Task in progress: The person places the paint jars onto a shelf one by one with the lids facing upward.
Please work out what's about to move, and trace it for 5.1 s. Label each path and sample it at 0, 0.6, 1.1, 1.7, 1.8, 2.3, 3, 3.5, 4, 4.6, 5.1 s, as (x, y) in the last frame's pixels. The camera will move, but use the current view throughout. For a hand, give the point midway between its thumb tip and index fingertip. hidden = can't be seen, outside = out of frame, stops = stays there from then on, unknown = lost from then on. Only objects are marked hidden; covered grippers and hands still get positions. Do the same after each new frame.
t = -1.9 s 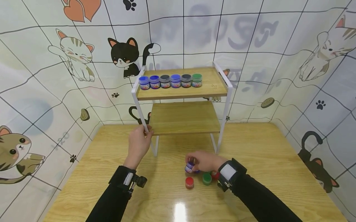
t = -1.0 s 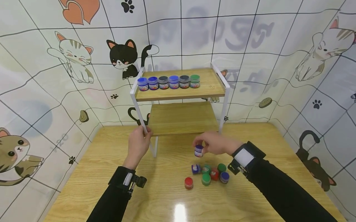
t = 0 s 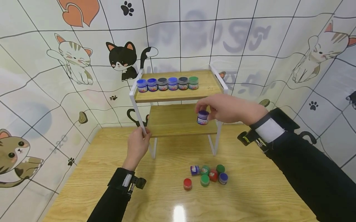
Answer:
purple paint jar: (203, 118) (207, 89) (207, 82) (204, 82) stops
right hand: (205, 116) (209, 87) (210, 79) (206, 79) (206, 79) (206, 79) (206, 81) (199, 98) (188, 132) (187, 165) (186, 180)

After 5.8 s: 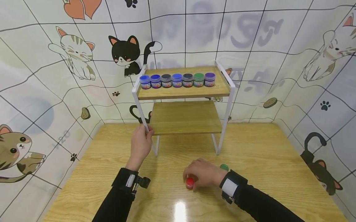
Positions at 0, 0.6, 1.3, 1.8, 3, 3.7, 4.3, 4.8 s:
red paint jar: (190, 183) (189, 178) (188, 175) (187, 171) (181, 146) (167, 129) (160, 124) (155, 123)
right hand: (191, 186) (188, 181) (188, 178) (186, 172) (180, 147) (166, 129) (159, 124) (155, 123)

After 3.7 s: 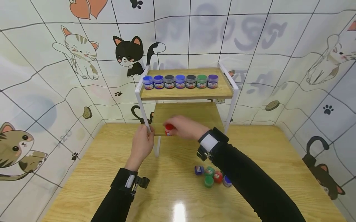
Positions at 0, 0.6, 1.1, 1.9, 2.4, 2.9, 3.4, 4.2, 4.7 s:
red paint jar: (169, 129) (162, 125) (157, 124) stops
right hand: (168, 130) (161, 125) (157, 124) (156, 120) (166, 121) (177, 125) (180, 140) (195, 156) (201, 168)

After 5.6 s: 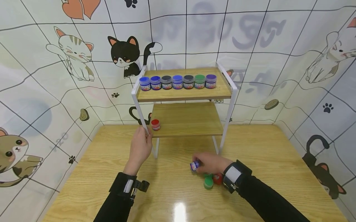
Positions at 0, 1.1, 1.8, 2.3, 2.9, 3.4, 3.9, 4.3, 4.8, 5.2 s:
dark blue paint jar: (195, 165) (197, 165) (195, 163) (193, 159) (190, 153) (182, 144) (173, 134) (168, 128) (166, 125) (164, 125)
right hand: (197, 168) (196, 165) (195, 163) (194, 159) (190, 152) (182, 142) (173, 133) (168, 126) (166, 124) (165, 123)

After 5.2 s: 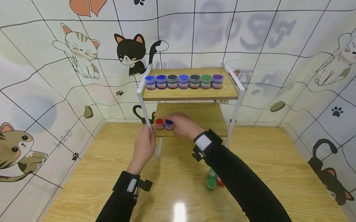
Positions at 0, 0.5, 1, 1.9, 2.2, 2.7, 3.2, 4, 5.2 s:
green paint jar: (212, 173) (212, 173) (212, 173) (212, 173) (212, 173) (212, 173) (212, 173) (210, 173) (208, 165)
right hand: (169, 123) (168, 123) (176, 119) (187, 139) (189, 148) (200, 159) (213, 167) (213, 173) (209, 166)

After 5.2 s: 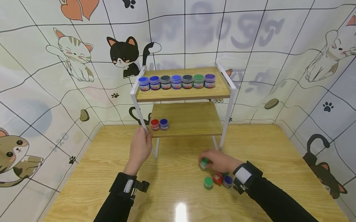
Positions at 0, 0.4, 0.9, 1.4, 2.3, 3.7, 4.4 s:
green paint jar: (204, 163) (204, 164) (200, 162) (196, 160) (186, 141) (173, 125) (172, 124)
right hand: (205, 165) (204, 164) (201, 163) (196, 162) (185, 143) (173, 124) (172, 123)

